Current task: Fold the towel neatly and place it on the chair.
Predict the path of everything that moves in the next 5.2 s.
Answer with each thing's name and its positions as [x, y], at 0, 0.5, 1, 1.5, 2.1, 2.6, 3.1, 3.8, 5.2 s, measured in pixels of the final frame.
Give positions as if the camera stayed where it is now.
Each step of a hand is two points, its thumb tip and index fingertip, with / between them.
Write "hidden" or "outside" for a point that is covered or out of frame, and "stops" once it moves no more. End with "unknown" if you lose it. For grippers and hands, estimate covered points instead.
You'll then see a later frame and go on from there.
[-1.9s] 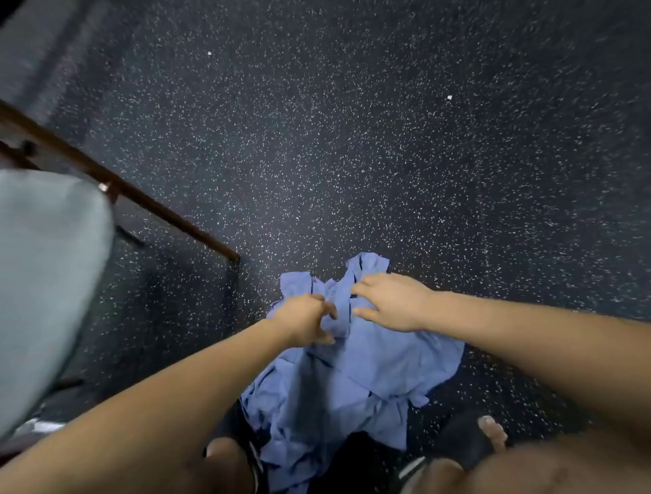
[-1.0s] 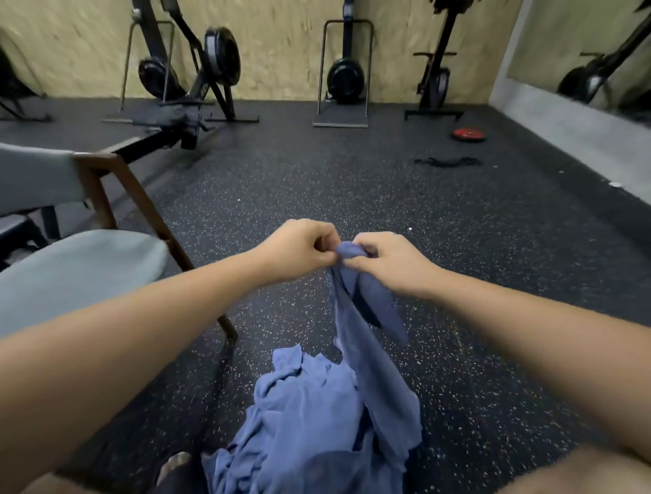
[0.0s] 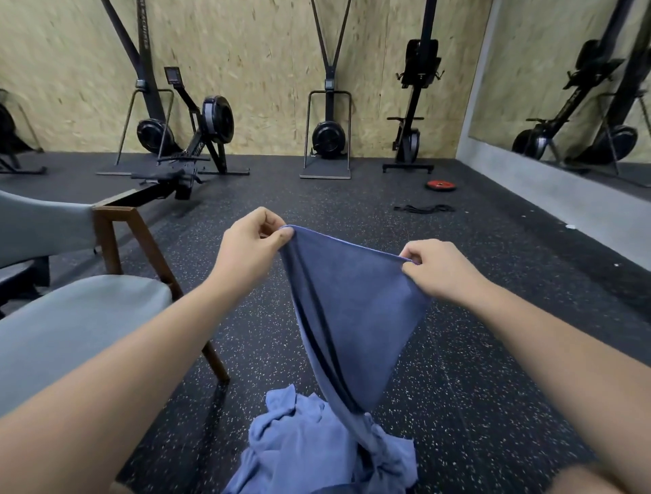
blue towel: [351, 321] [348, 332] [361, 328] [371, 329] [378, 327] [364, 319] [377, 333] [403, 351] [361, 301]
left hand: [288, 230]/[283, 236] [297, 237]/[293, 242] [342, 236]/[337, 241] [360, 251]/[361, 249] [361, 258]/[361, 255] [332, 252]/[328, 251] [374, 261]/[366, 251] [397, 305]/[383, 295] [346, 273]/[346, 274]
right hand: [409, 263]/[404, 271] [387, 268]/[382, 257] [389, 270]/[398, 274] [377, 260]/[384, 265] [373, 271]/[391, 276] [396, 264]/[420, 269] [373, 276]/[375, 267] [385, 259]/[392, 269] [405, 250]/[402, 247]

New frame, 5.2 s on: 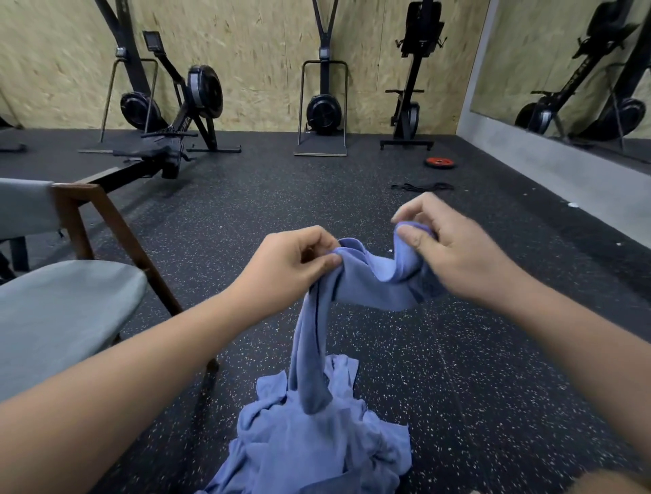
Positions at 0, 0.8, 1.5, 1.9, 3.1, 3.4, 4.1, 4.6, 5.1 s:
blue towel: [351, 290] [377, 319] [359, 282] [360, 292] [333, 367] [340, 396] [328, 331] [369, 329] [363, 332]
left hand: [334, 258]/[333, 260] [342, 322]/[337, 323] [253, 298]/[251, 297] [246, 298]/[228, 304] [289, 298]/[279, 299] [319, 296]/[318, 299] [340, 284]/[345, 260] [318, 282]/[335, 285] [352, 285]/[330, 284]
right hand: [403, 231]/[399, 227] [376, 254]/[381, 261] [423, 242]/[428, 250] [437, 253]/[440, 262] [389, 332]/[382, 324] [372, 323]/[367, 312] [350, 300]/[342, 284] [369, 261]/[373, 267] [364, 263]/[361, 262]

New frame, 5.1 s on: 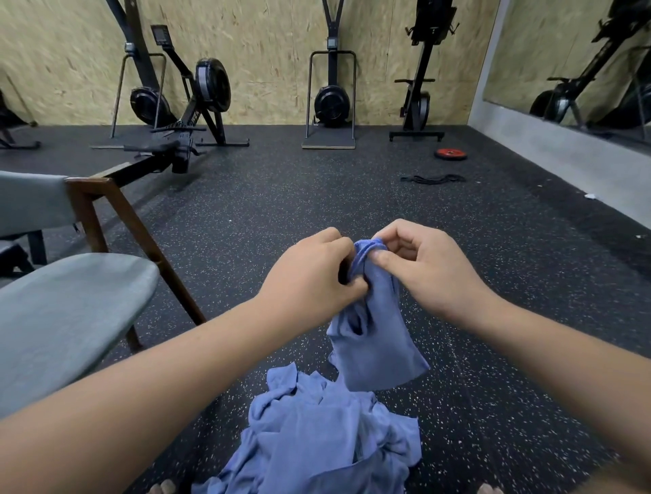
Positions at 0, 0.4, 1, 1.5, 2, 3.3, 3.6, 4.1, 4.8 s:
blue towel: [374, 324] [366, 308] [353, 305] [328, 338] [366, 311] [352, 293] [333, 287] [336, 277] [274, 279]
left hand: [363, 276]/[341, 276] [335, 269]/[317, 275] [323, 257]/[316, 251] [353, 285]/[353, 256] [348, 330]/[345, 315] [350, 236]/[336, 232] [358, 261]/[333, 225] [314, 255]/[321, 214] [273, 243]/[261, 232]
right hand: [376, 255]/[373, 253] [393, 249]/[389, 250] [395, 246]/[390, 245] [343, 297]/[352, 285] [377, 250]/[377, 252] [355, 261]/[369, 258] [366, 279]/[337, 251] [364, 295]/[355, 257] [282, 255]/[288, 245]

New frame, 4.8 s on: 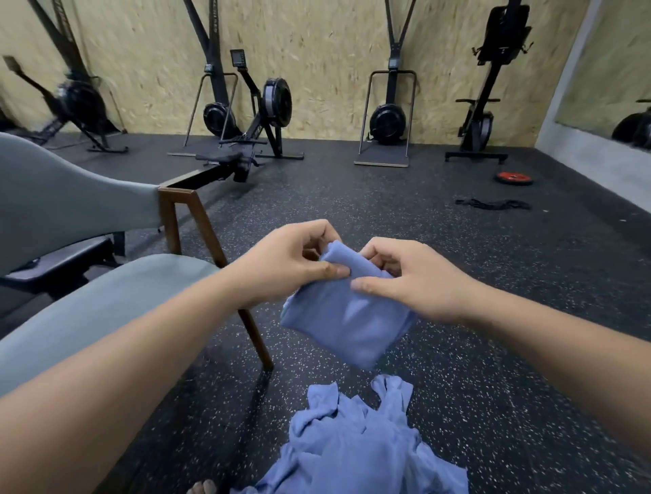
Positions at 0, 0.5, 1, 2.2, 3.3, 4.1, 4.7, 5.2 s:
blue towel: [346, 309] [221, 278] [147, 290] [98, 295] stops
blue towel: hidden hidden hidden hidden hidden hidden [386, 466] [395, 413]
left hand: [347, 272]/[336, 259] [188, 262]/[175, 259] [128, 277]/[122, 285] [197, 285]/[187, 287] outside/[260, 492] [334, 473]/[331, 458] [389, 424]/[381, 444] [395, 355]/[384, 327]
right hand: [355, 284]/[361, 274] [246, 245]/[251, 247] [145, 264]/[162, 261] [226, 289]/[220, 283] outside/[340, 478] outside/[406, 490] [405, 439]/[413, 447] [407, 344]/[412, 351]

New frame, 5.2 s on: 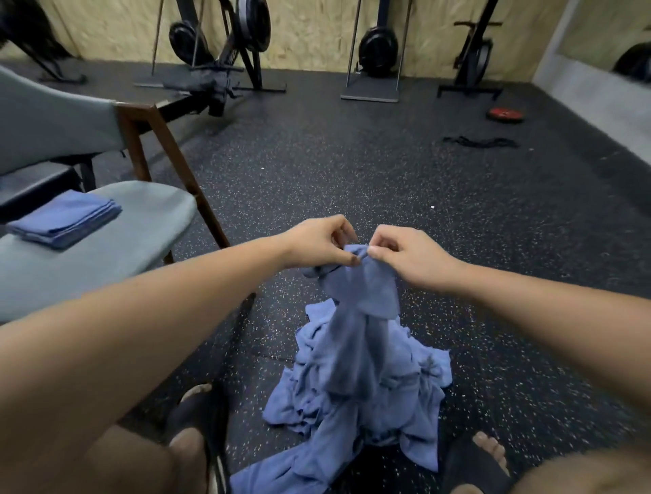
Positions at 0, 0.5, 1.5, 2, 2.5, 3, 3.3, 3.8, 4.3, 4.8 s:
blue towel: [358, 311] [387, 246] [335, 270] [343, 274] [353, 284] [342, 259] [336, 252] [331, 262] [350, 267] [350, 260]
left hand: [360, 261]/[352, 238] [325, 243]/[324, 206] [328, 211]/[330, 199] [352, 201]/[350, 205] [357, 209]/[343, 207] [304, 169]/[293, 170] [279, 155]/[271, 160] [318, 167]/[308, 173] [363, 179]/[357, 185] [353, 191]/[360, 172]
right hand: [372, 251]/[377, 257] [394, 181]/[394, 194] [369, 201]/[371, 200] [365, 214]/[368, 205] [360, 218]/[360, 219] [411, 226]/[403, 234] [423, 230]/[417, 234] [386, 244]/[376, 239] [372, 197]/[382, 198] [364, 196]/[377, 200]

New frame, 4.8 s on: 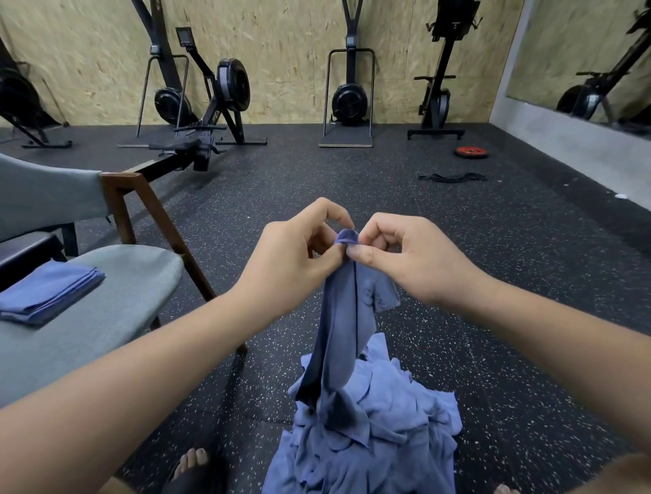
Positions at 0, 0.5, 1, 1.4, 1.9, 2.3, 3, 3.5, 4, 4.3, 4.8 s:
blue towel: [344, 321] [336, 301] [346, 324] [358, 322] [372, 297] [357, 289] [359, 332] [360, 288] [358, 292] [364, 348] [381, 333]
left hand: [340, 251]/[345, 234] [302, 230]/[302, 227] [346, 247]/[344, 247] [350, 275]/[338, 261] [353, 309]/[336, 314] [324, 278]/[317, 281] [348, 301]/[336, 301] [314, 289]/[303, 301] [283, 278]/[285, 282] [328, 293]/[324, 299] [328, 302]/[322, 301]
right hand: [351, 255]/[365, 258] [388, 246]/[404, 250] [348, 279]/[349, 234] [361, 248]/[366, 252] [390, 212]/[395, 217] [419, 204]/[422, 207] [361, 276]/[361, 279] [411, 226]/[411, 230] [402, 253]/[404, 245] [350, 310]/[352, 282] [368, 290]/[368, 289]

